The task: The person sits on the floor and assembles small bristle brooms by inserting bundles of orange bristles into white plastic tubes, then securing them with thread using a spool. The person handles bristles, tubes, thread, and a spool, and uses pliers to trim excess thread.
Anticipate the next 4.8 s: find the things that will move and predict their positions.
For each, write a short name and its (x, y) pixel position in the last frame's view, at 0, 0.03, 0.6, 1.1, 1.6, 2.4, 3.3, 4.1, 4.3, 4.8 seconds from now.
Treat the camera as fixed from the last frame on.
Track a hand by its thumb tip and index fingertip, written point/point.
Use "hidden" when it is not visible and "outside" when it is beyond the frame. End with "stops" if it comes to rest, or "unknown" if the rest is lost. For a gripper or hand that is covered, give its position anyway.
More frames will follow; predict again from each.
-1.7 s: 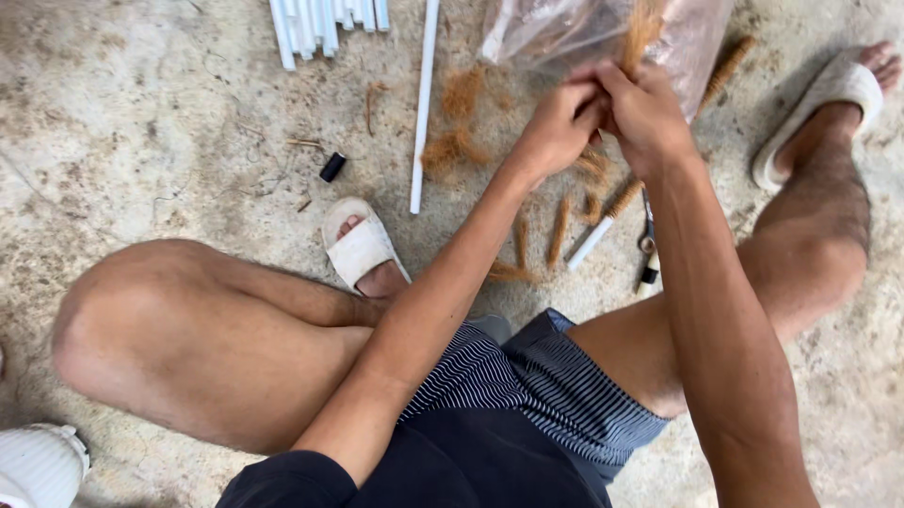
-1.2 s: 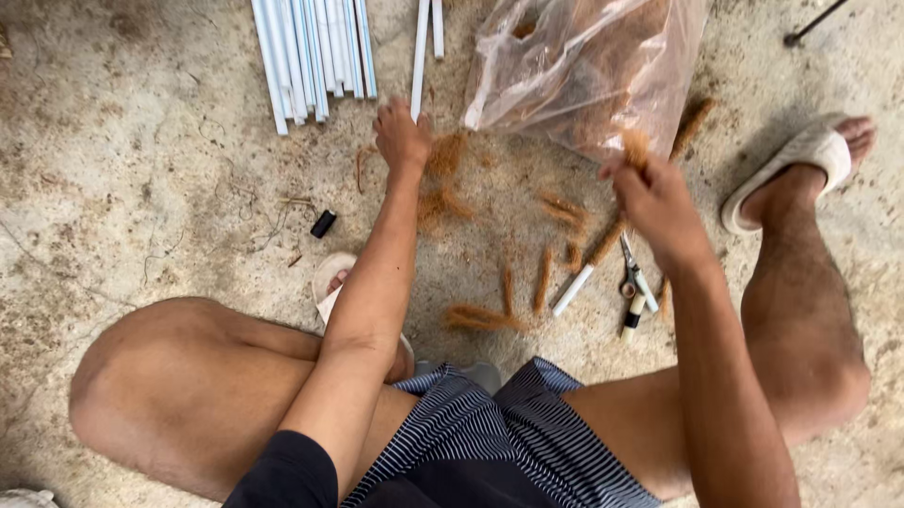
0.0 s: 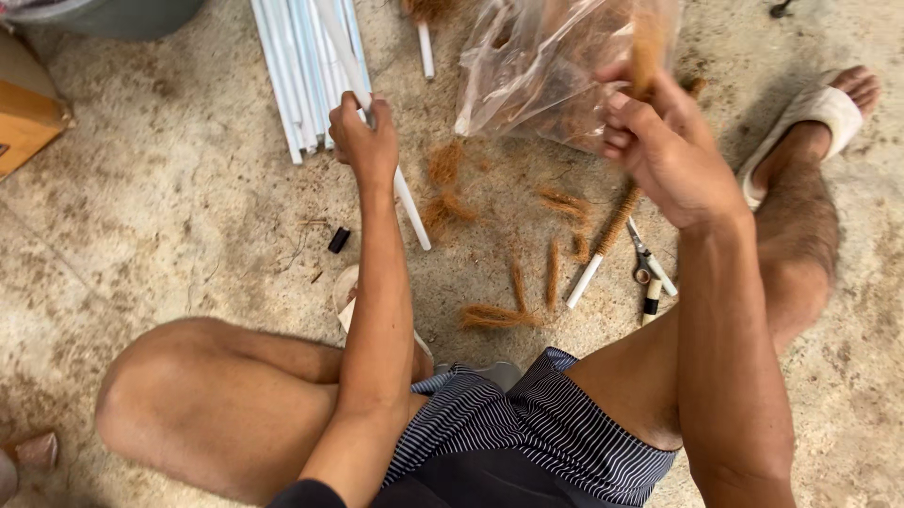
white plastic tube: (367, 110) (371, 109) (392, 174) (400, 196) (416, 204) (445, 142) (577, 142) (517, 187) (523, 182) (540, 168)
rolled orange bristle bundle: (646, 56) (637, 49) (519, 203) (510, 201) (495, 218) stops
thick orange bristle bundle: (496, 316) (496, 316) (496, 316) (496, 316) (471, 294) (493, 180) outside hidden hidden hidden
right hand: (614, 96)/(597, 90) (611, 94)/(591, 85) (542, 205)/(548, 218) (521, 202)/(503, 217) (499, 278)/(498, 269) (509, 194)/(501, 202) (675, 78)/(663, 51) (547, 162)/(555, 117) (551, 149)/(553, 127) (536, 181)/(550, 127)

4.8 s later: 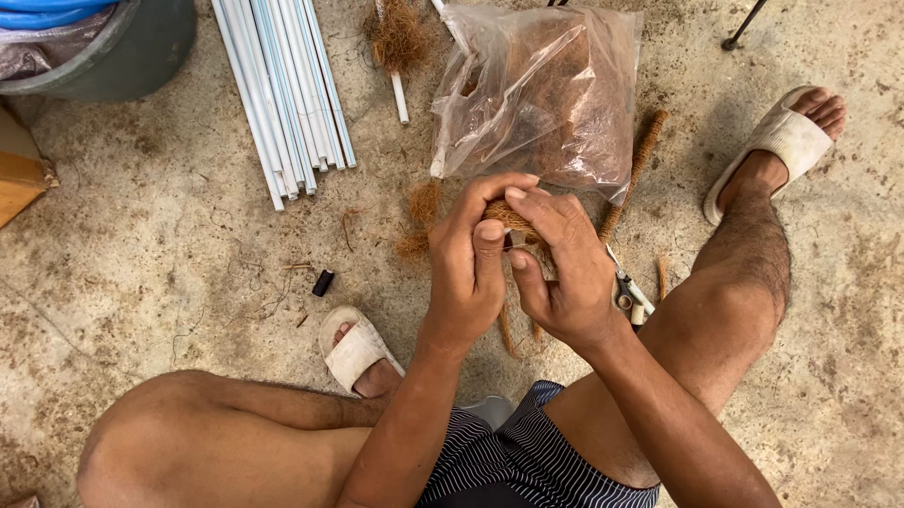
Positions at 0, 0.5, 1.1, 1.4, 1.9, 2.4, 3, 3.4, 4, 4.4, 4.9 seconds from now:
white plastic tube: (506, 240) (490, 220) (469, 208) (472, 209) (474, 210) (464, 207) (462, 202) (448, 196) (468, 198) (474, 209) (464, 202)
thick orange bristle bundle: (506, 216) (549, 184) (508, 213) (516, 227) (509, 221) (529, 236) (524, 245) (516, 237) (541, 256) (536, 221) (556, 234)
left hand: (493, 217)/(525, 179) (536, 232)/(498, 152) (515, 198)/(528, 186) (511, 197)/(524, 187) (514, 199)/(524, 202) (508, 191)/(521, 190) (501, 185)/(512, 185) (486, 176)/(500, 175) (508, 186)/(521, 186) (514, 195)/(525, 195) (507, 188)/(512, 191)
right hand: (508, 242)/(516, 198) (613, 180)/(598, 158) (531, 209)/(510, 211) (546, 192)/(540, 196) (526, 207)/(527, 185) (610, 155)/(608, 172) (554, 194)/(560, 190) (587, 180)/(590, 194) (593, 169)/(551, 182) (525, 217)/(521, 232) (522, 220)/(535, 188)

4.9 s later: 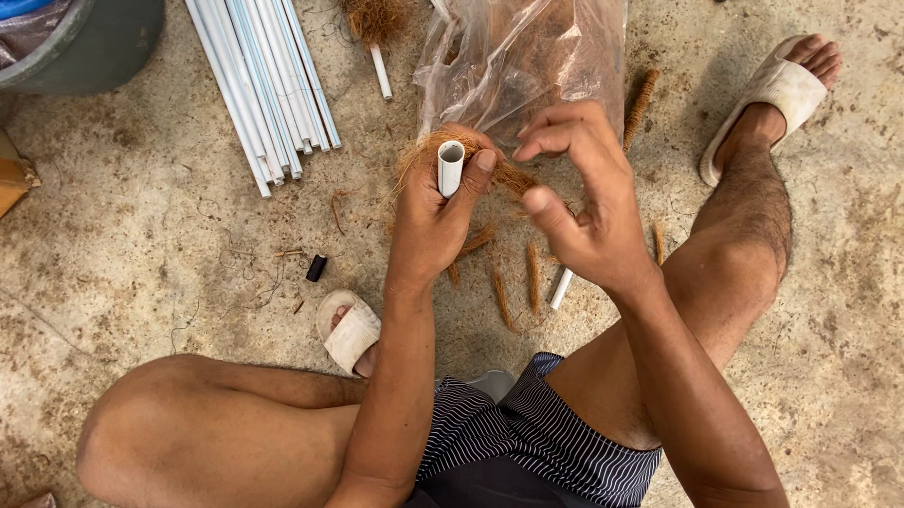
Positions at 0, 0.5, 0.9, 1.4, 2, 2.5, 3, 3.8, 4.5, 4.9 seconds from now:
white plastic tube: (449, 176) (403, 170) (419, 171) (426, 174) (407, 171) (452, 174) (379, 181) (440, 176) (451, 178) (432, 170)
thick orange bristle bundle: (487, 159) (467, 146) (475, 157) (486, 170) (471, 161) (493, 166) (432, 155) (472, 148) (482, 155) (532, 86)
left hand: (491, 158)/(498, 162) (441, 134)/(450, 140) (465, 144)/(474, 153) (474, 156)/(481, 161) (449, 146)/(460, 151) (492, 163)/(498, 168) (398, 131)/(408, 139) (488, 169)/(489, 151) (508, 170)/(503, 145) (482, 155)/(480, 131)
right hand: (509, 191)/(519, 157) (566, 144)/(574, 147) (587, 122)/(566, 130) (518, 218)/(529, 234) (567, 220)/(574, 222) (509, 196)/(505, 213) (534, 215)/(559, 242) (494, 185)/(499, 204) (504, 189)/(502, 195) (570, 134)/(562, 156)

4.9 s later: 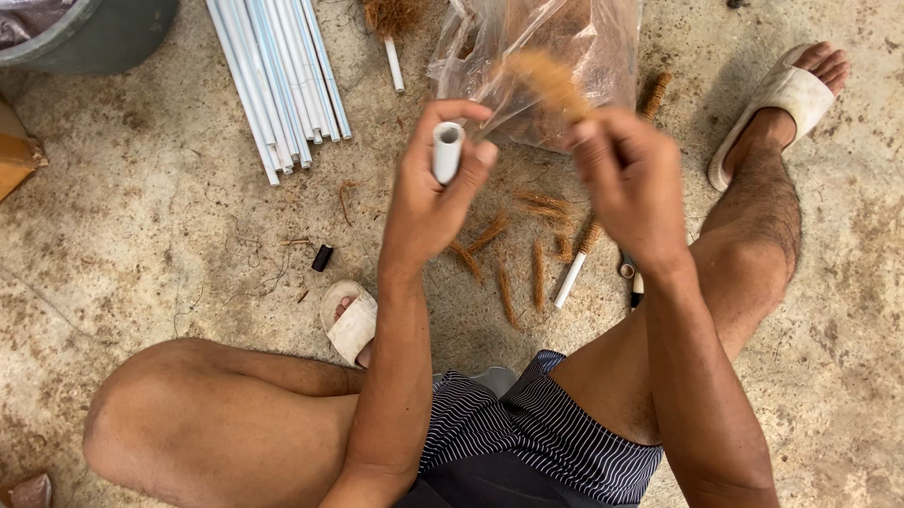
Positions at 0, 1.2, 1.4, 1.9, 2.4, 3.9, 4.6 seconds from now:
white plastic tube: (445, 162) (515, 201) (519, 207) (504, 209) hidden hidden (388, 236)
thick orange bristle bundle: (548, 82) (476, 174) (478, 183) (461, 187) (396, 193) (428, 152) (308, 158)
left hand: (496, 149)/(494, 125) (549, 206)/(554, 187) (557, 207)/(562, 177) (538, 238)/(539, 169) (570, 190)/(584, 120) (453, 147)/(459, 137) (338, 119)/(349, 145)
right hand: (584, 131)/(574, 154) (552, 171)/(538, 148) (548, 185)/(547, 165) (532, 195)/(535, 183) (512, 188)/(517, 186) (474, 194)/(475, 192) (534, 258)/(550, 251)

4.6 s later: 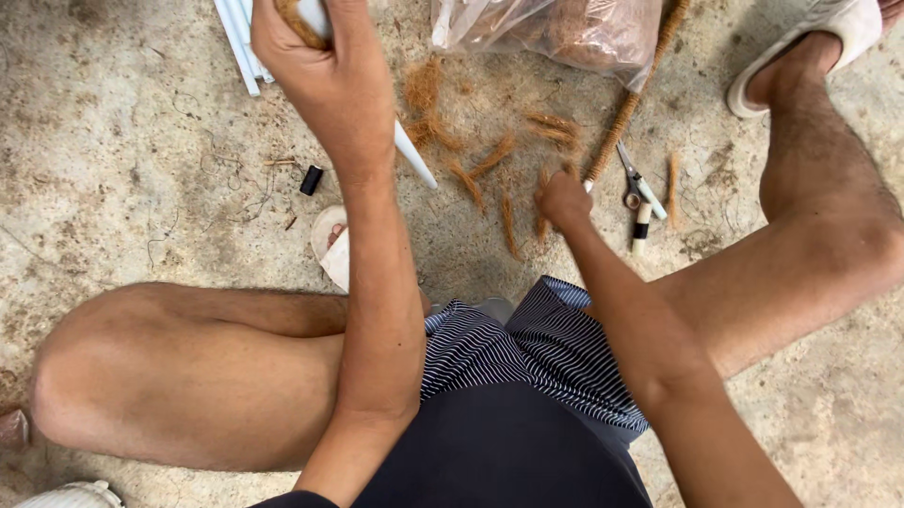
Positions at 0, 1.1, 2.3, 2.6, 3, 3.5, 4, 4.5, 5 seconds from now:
white plastic tube: (395, 134) (347, 65) (279, 2) (256, 5) (264, 38) (300, 60) (416, 114) (523, 164) (624, 210)
thick orange bristle bundle: (297, 20) outside outside outside outside outside (488, 121) (634, 157) (640, 187)
thin orange bristle bundle: (508, 223) (508, 223) (508, 223) (508, 223) (505, 210) (508, 141) outside (770, 90) (735, 156)
left hand: outside/(348, 8) outside outside outside outside outside (570, 106)/(540, 120) (677, 258)/(670, 192) (680, 249)/(691, 197)
right hand: (533, 188)/(550, 181) (556, 176)/(560, 168) (496, 153)/(495, 153) (507, 151)/(501, 150) (509, 214)/(523, 222) (527, 183)/(519, 189) outside (768, 103)/(756, 85) (733, 178)/(712, 157)

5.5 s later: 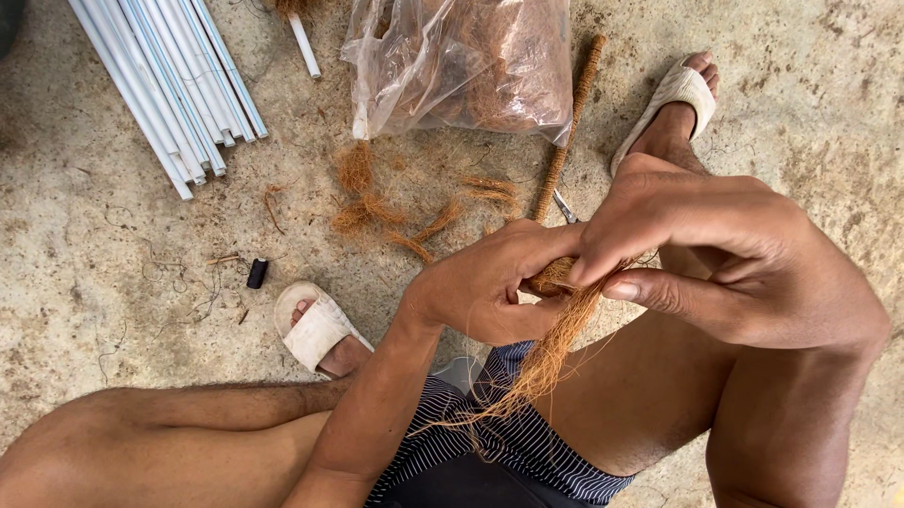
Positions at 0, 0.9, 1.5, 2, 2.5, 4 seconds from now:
thick orange bristle bundle: (549, 275) (534, 280) (537, 269) (537, 269) (529, 264) (517, 287)
thin orange bristle bundle: (559, 336) (552, 312) (557, 271) (556, 270) (547, 262) (590, 248)
left hand: (562, 308)/(605, 273) (564, 334)/(575, 294) (574, 308)/(593, 257) (583, 309)/(591, 276) (578, 294)/(565, 287) (534, 343)/(554, 295)
right hand: (621, 297)/(594, 278) (587, 292)/(569, 274) (582, 271)/(570, 261) (576, 255)/(563, 258) (563, 250)/(555, 249) (557, 292)/(553, 285)

